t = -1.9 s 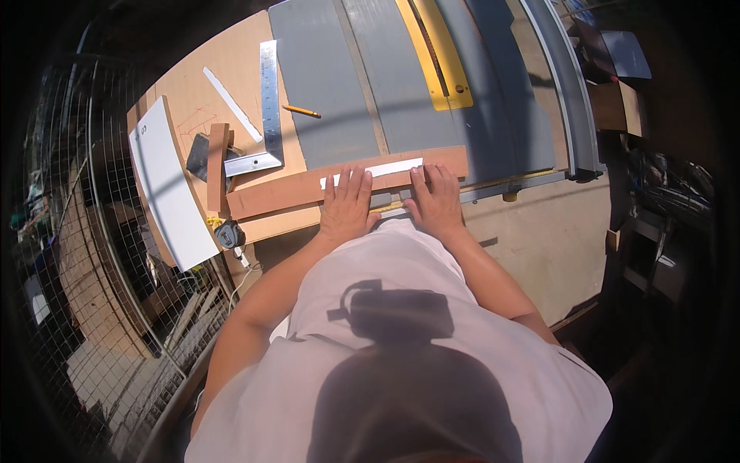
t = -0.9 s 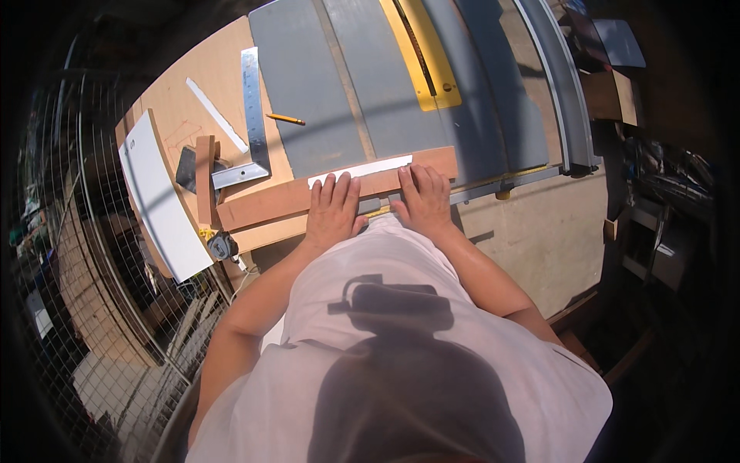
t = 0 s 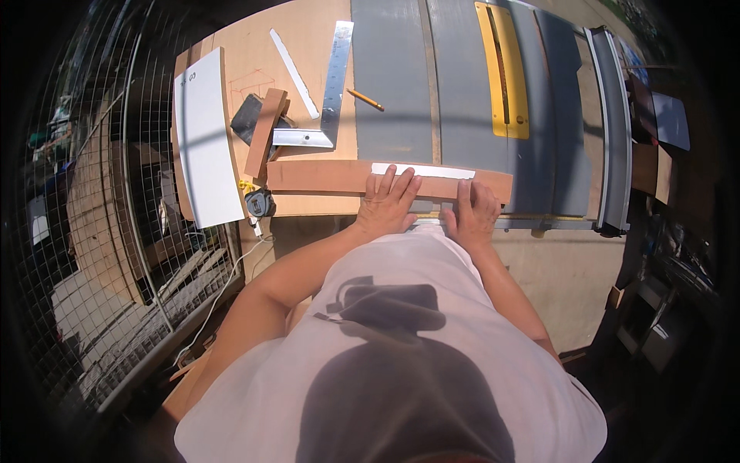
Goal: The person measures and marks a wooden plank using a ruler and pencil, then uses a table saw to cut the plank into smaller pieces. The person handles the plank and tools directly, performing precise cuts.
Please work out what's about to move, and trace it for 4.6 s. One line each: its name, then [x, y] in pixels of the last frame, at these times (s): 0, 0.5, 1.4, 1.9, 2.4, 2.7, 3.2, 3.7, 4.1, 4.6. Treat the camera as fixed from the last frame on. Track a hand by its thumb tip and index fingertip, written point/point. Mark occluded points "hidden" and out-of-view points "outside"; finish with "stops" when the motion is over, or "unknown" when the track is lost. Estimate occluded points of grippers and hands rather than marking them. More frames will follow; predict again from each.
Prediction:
white edging strip: [423, 170] [424, 170] [419, 83] [424, 86] stops
metal try square: [332, 106] [332, 106] [333, 107] [342, 129] [375, 137] stops
yellow pencil: [365, 100] [365, 100] [365, 100] [404, 112] [395, 201] stops
long reddish wooden plank: [391, 181] [391, 181] [391, 181] [391, 181] [402, 168] stops
left hand: [412, 218]/[417, 180] [413, 218]/[419, 179] [324, 150]/[317, 125] [347, 183]/[339, 166] [366, 205]/[379, 173] [360, 205]/[380, 168] stops
right hand: [449, 211]/[463, 182] [449, 211]/[464, 181] [455, 104]/[462, 97] [416, 123]/[421, 117] [387, 194]/[381, 207] [384, 194]/[383, 204] stops

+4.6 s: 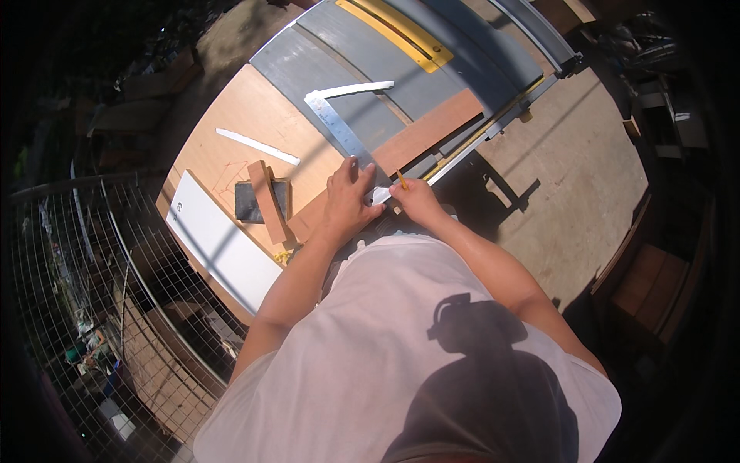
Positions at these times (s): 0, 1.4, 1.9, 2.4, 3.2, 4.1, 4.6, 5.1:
white edging strip: [355, 88] [355, 88] [355, 88] [355, 88] [355, 88] [343, 99] [392, 148] [399, 143]
metal try square: [349, 142] [352, 143] [351, 143] [350, 145] [336, 160] [284, 140] stops
yellow pencil: [402, 182] [385, 163] [395, 185] [389, 185] [372, 196] [366, 84] [430, 130] [457, 140]
left hand: [379, 207]/[371, 165] [381, 205]/[373, 166] [379, 207]/[372, 166] [373, 211]/[367, 171] [364, 220]/[359, 192] [300, 177]/[296, 160] [439, 184]/[415, 145] [441, 173]/[417, 139]
right hand: [390, 188]/[394, 195] [390, 168]/[390, 162] [404, 191]/[396, 182] [394, 193]/[386, 192] [380, 203]/[375, 204] [375, 97]/[377, 88] [430, 133]/[427, 122] [452, 130]/[448, 123]

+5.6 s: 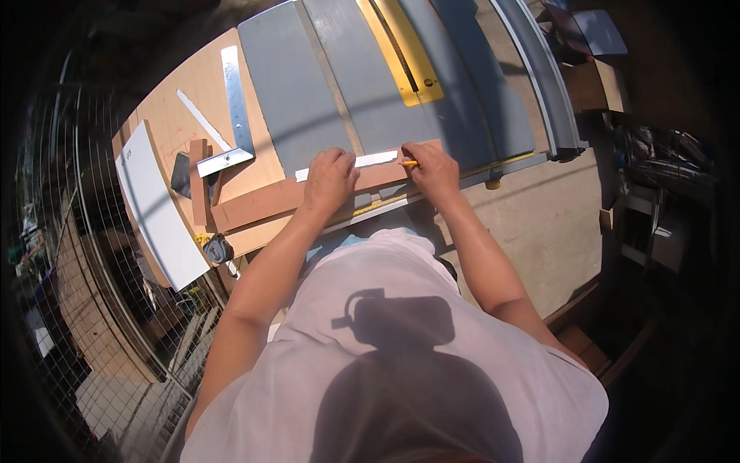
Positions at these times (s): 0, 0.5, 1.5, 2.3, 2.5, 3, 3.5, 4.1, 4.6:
white edging strip: [353, 163] [356, 162] [354, 163] [353, 164] [352, 164] [352, 164] [332, 169] [341, 163] [356, 161]
yellow pencil: [409, 163] [404, 157] [399, 154] [407, 150] [408, 150] [417, 132] [313, 169] [305, 168] [398, 104]
left hand: [355, 172]/[353, 159] [358, 172]/[355, 161] [359, 173]/[353, 161] [352, 173]/[352, 163] [352, 172]/[354, 162] [384, 202]/[358, 163] [381, 198]/[360, 161] [380, 196]/[359, 158] [362, 171]/[354, 164]
right hand: [408, 160]/[406, 147] [405, 154]/[402, 146] [403, 154]/[398, 147] [404, 152]/[404, 145] [405, 152]/[404, 146] [408, 140]/[409, 131] [319, 156]/[318, 154] [301, 152]/[301, 151] [404, 112]/[397, 105]

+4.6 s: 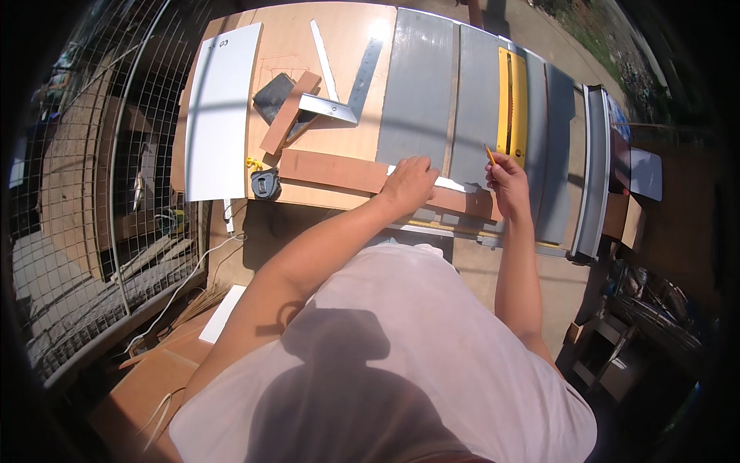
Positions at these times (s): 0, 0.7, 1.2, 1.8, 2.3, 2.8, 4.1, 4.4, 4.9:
white edging strip: [437, 181] [303, 53] [300, 44] stops
metal try square: [362, 86] [362, 86] [388, 144] stops
yellow pencil: [490, 156] [503, 241] [454, 225] [385, 206] stops
left hand: [433, 191]/[429, 182] [329, 78]/[319, 58] [360, 191]/[355, 171] [351, 206]/[382, 173] stops
right hand: [491, 165]/[488, 156] [497, 243]/[496, 238] [387, 211]/[378, 211] [376, 199]/[377, 197] [376, 200]/[379, 193] stops

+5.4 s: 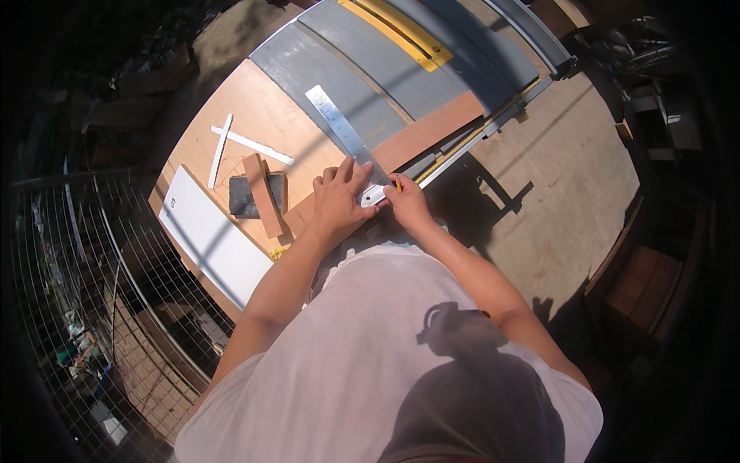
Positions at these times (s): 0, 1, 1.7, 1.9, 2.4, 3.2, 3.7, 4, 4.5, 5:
yellow pencil: [398, 185] [397, 184] [379, 149] [376, 149] [410, 175] [382, 188] [391, 167] [378, 153] [408, 189] [395, 181]
right hand: [386, 188]/[383, 180] [384, 187]/[381, 181] [386, 153]/[389, 148] [381, 155]/[385, 150] [414, 186]/[415, 182] [387, 191]/[388, 188] [392, 173]/[393, 168] [382, 156]/[383, 151] [414, 188]/[416, 188] [388, 185]/[393, 187]

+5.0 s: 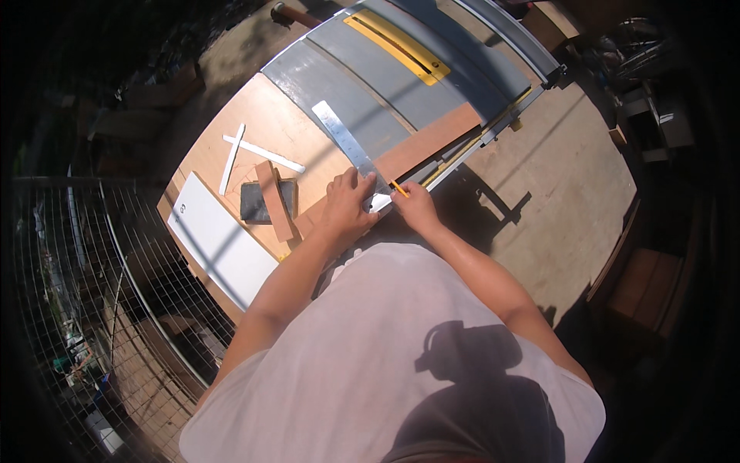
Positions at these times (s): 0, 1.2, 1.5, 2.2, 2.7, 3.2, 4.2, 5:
metal try square: [355, 154] [356, 155] [357, 153] [355, 152] [358, 152] [358, 153] [334, 171] [351, 156]
yellow pencil: [400, 189] [403, 183] [399, 169] [396, 164] [379, 163] [408, 193] [387, 207] [399, 194]
left hand: [376, 216]/[374, 175] [377, 216]/[375, 174] [377, 214]/[375, 174] [377, 215]/[376, 174] [377, 215]/[376, 173] [377, 214]/[375, 174] [363, 233]/[358, 190] [374, 222]/[374, 187]
right hand: [393, 193]/[398, 195] [403, 187]/[404, 190] [404, 173]/[402, 166] [394, 171]/[394, 165] [383, 170]/[383, 165] [407, 198]/[407, 196] [378, 214]/[379, 215] [388, 202]/[389, 204]

